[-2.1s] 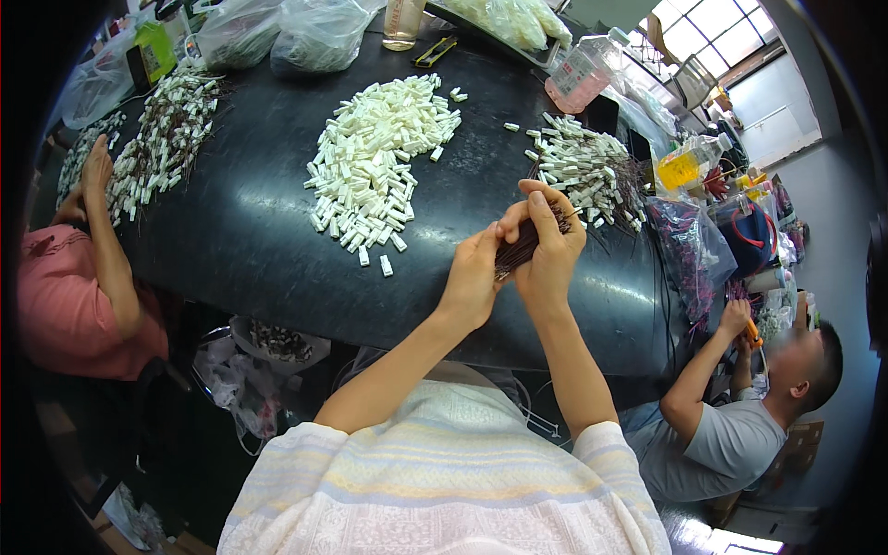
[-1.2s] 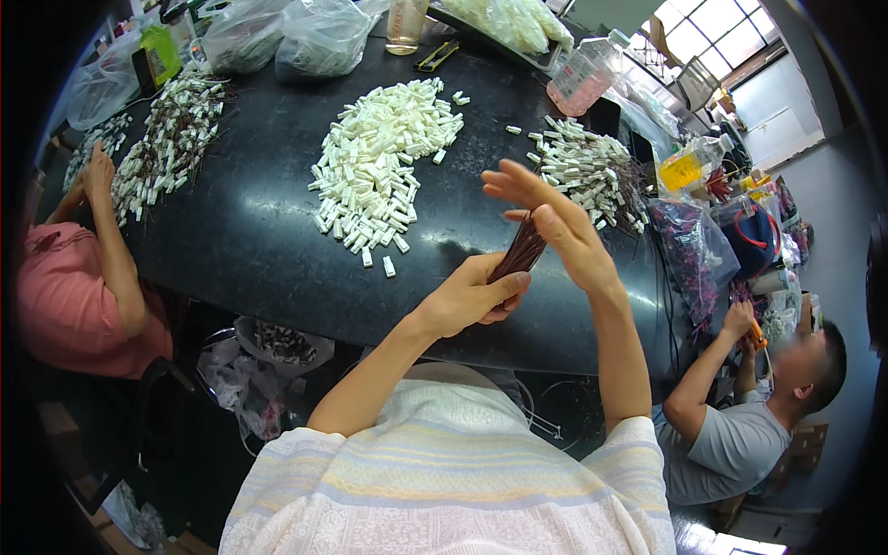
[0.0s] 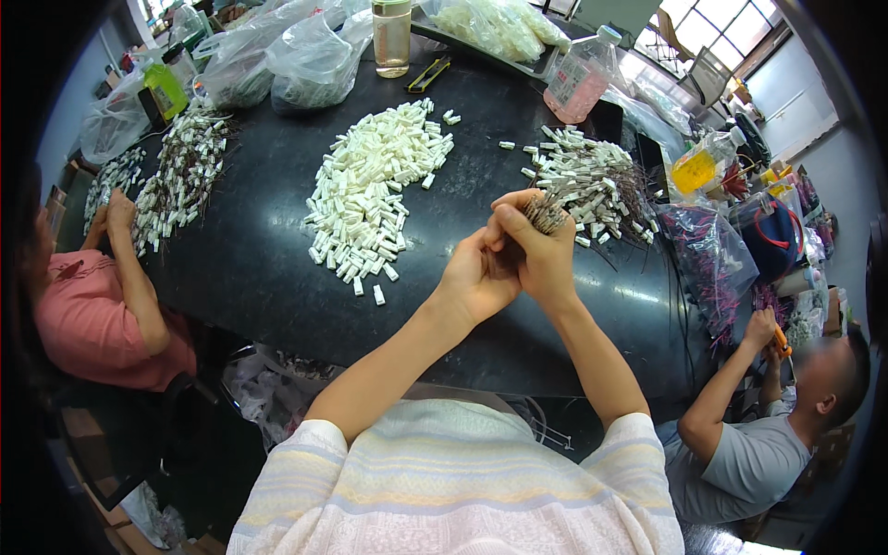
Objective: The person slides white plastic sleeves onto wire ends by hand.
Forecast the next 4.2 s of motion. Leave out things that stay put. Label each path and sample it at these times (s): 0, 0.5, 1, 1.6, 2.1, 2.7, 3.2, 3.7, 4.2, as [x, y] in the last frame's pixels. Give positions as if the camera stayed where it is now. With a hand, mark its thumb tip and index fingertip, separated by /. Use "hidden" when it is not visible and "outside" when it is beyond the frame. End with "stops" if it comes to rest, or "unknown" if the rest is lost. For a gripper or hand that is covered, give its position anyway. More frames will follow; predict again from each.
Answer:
bundle of brown wires: [536, 225] [540, 233] [590, 210] [564, 225] [531, 231] [560, 247] [556, 260] [554, 265] [559, 260]
white plastic sleeve: hidden hidden hidden hidden hidden hidden [495, 237] [500, 249] [507, 264]
left hand: [489, 220]/[507, 220] [498, 220]/[506, 233] [495, 213]/[526, 211] [456, 216]/[492, 240] [488, 219]/[510, 208] [438, 189]/[435, 182] [489, 232]/[492, 225] [494, 245]/[498, 241] [501, 261]/[504, 258]
right hand: [504, 203]/[499, 208] [518, 212]/[509, 221] [563, 194]/[547, 206] [520, 232]/[516, 241] [490, 227]/[494, 223] [543, 238]/[537, 243] [524, 267]/[527, 269] [521, 272]/[524, 275] [529, 267]/[530, 271]

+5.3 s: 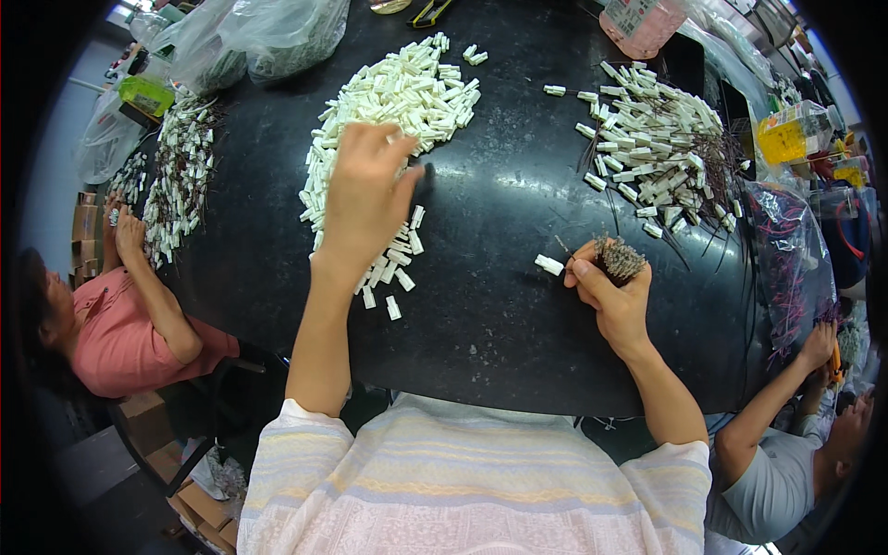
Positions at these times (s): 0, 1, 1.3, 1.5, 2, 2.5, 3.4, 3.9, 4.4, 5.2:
bundle of brown wires: [619, 264] [619, 253] [618, 256] [618, 259] [615, 265] [607, 275] [597, 271] [608, 254] stops
pile of white plastic sleeves: [384, 150] [429, 167] [434, 152] stops
white plastic sleeve: [549, 265] [554, 256] [555, 254] [556, 256] [552, 258] [544, 278] [556, 252] [562, 237] stops
white plastic sleeve: hidden hidden hidden hidden hidden [537, 247] [545, 271] [556, 250] [558, 254] [558, 245]
white plastic sleeve: hidden hidden hidden hidden hidden hidden hidden hidden [535, 221] [548, 248]
left hand: [412, 165]/[415, 133] [445, 357]/[456, 290] [483, 282]/[495, 222] [498, 263]/[513, 241] [506, 254]/[518, 245] [528, 236]/[530, 238] [543, 251]/[538, 252] [510, 217]/[520, 205] [531, 231]/[545, 214] [539, 249]/[541, 243]
right hand: [580, 262]/[576, 270] [586, 255]/[580, 262] [581, 256]/[576, 262] [581, 257]/[577, 262] [576, 262]/[572, 264] [568, 275]/[571, 284] [565, 275]/[568, 279] [580, 261]/[578, 259] [585, 261]/[584, 259] [571, 271]/[575, 268]

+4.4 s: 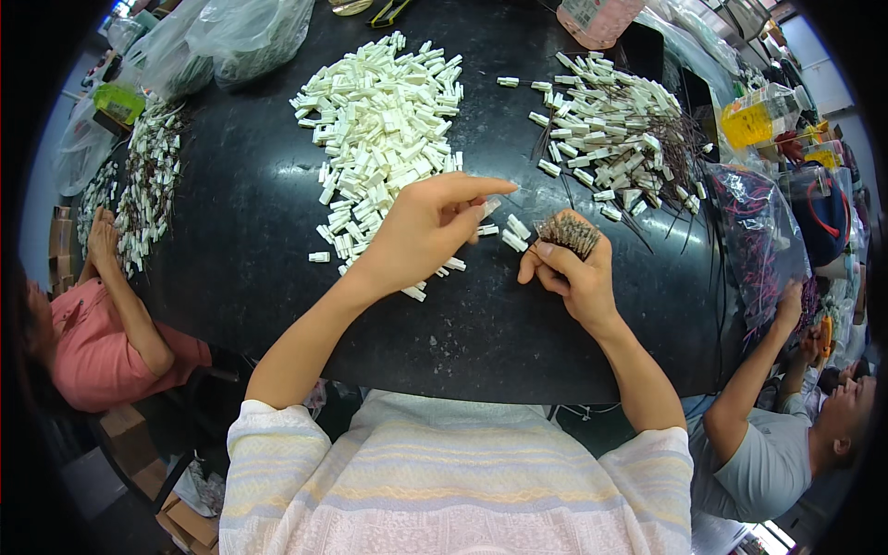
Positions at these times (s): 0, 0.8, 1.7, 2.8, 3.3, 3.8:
white plastic sleeve: [487, 208] [502, 234] [509, 236] hidden hidden hidden
white plastic sleeve: hidden hidden [486, 231] [510, 251] [504, 236] hidden
white plastic sleeve: hidden hidden hidden hidden [458, 224] [478, 213]
left hand: [483, 218]/[498, 201] [492, 236]/[495, 230] [480, 233]/[484, 216] [489, 253]/[502, 242] [451, 224]/[467, 204] [469, 222]/[478, 210]
right hand: [541, 246]/[540, 244] [527, 257]/[531, 254] [544, 246]/[542, 238] [527, 263]/[530, 261] [536, 252]/[538, 243] [540, 247]/[538, 241]

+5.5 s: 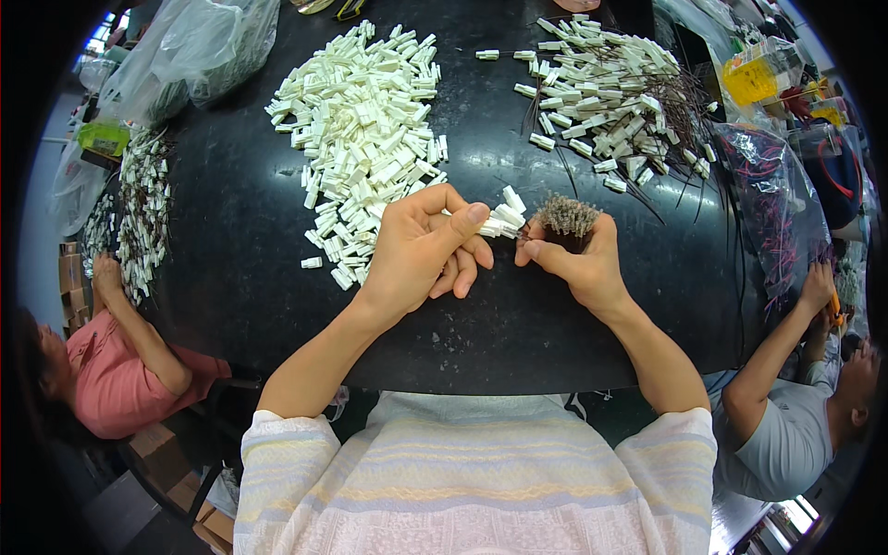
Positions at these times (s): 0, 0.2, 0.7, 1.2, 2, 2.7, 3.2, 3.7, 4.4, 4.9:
white plastic sleeve: hidden hidden hidden hidden [460, 202] [472, 223] [490, 229] [496, 224] [502, 235] [504, 209]
left hand: [481, 207]/[475, 231] [490, 215]/[480, 236] [458, 187]/[465, 185] [439, 220]/[449, 214] [452, 211]/[454, 199] [470, 197]/[461, 221] [488, 216]/[477, 229] [489, 224]/[482, 229] [498, 233]/[490, 237] [460, 191]/[465, 177]
right hand: [527, 246]/[531, 242] [530, 238]/[532, 233] [527, 229]/[529, 225] [535, 225]/[535, 220] [528, 230]/[534, 226] [519, 240]/[527, 234] [518, 237]/[526, 232] [521, 228]/[526, 224] [520, 236]/[525, 233] [537, 220]/[535, 220]

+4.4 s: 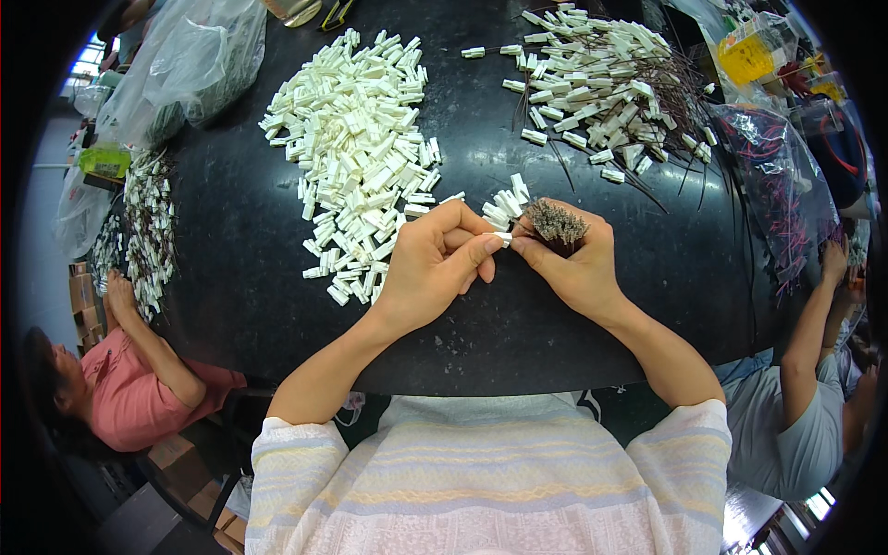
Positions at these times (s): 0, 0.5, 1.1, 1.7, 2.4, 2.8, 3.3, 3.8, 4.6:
bundle of brown wires: [555, 228] [560, 212] [558, 221] [556, 226] [557, 209] [561, 216] [554, 227] [554, 222] [553, 216]
white plastic sleeve: [499, 240] [500, 213] hidden hidden hidden hidden hidden hidden hidden
white plastic sleeve: [455, 198] [457, 194] [475, 211] [497, 220] [502, 210] hidden hidden hidden hidden
white plastic sleeve: hidden hidden hidden hidden [430, 248] [471, 226] [487, 219] [499, 227] hidden
left hand: [494, 238]/[488, 242] [455, 197]/[458, 183] [466, 193]/[458, 191] [483, 209]/[492, 208] [437, 257]/[436, 238] [464, 221]/[471, 217] [479, 212]/[481, 214] [494, 221]/[493, 219] [453, 176]/[456, 154]
right hand: [518, 240]/[523, 235] [534, 222]/[533, 222] [519, 236]/[524, 231] [517, 234]/[522, 233] [532, 222]/[534, 212] [527, 229]/[530, 225] [516, 238]/[531, 235] [525, 235]/[525, 228] [526, 231]/[524, 218]

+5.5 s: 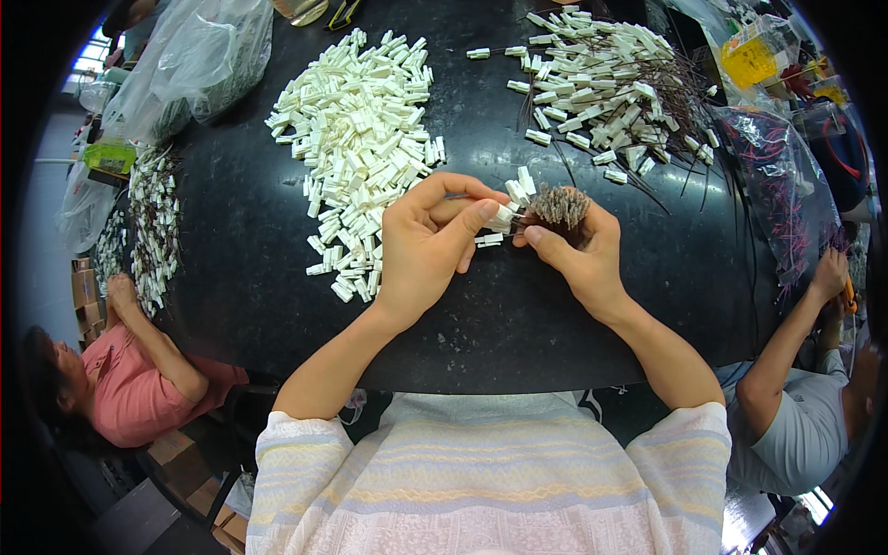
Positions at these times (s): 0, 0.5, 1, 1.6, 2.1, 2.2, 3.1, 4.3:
white plastic sleeve: [501, 214] [515, 225] [511, 226] hidden hidden hidden hidden hidden
white plastic sleeve: hidden hidden hidden hidden hidden hidden [426, 151] [494, 200]
left hand: [490, 202]/[490, 196] [505, 220]/[502, 213] [502, 221]/[502, 211] [433, 150]/[448, 137] [475, 190]/[482, 182] [475, 192]/[482, 183] [419, 137]/[415, 128] [483, 190]/[483, 184]
right hand: [527, 233]/[530, 221] [539, 232]/[534, 221] [527, 230]/[526, 220] [539, 214]/[536, 209] [525, 228]/[525, 216] [524, 226]/[524, 217] [533, 228]/[531, 218] [522, 224]/[522, 212]

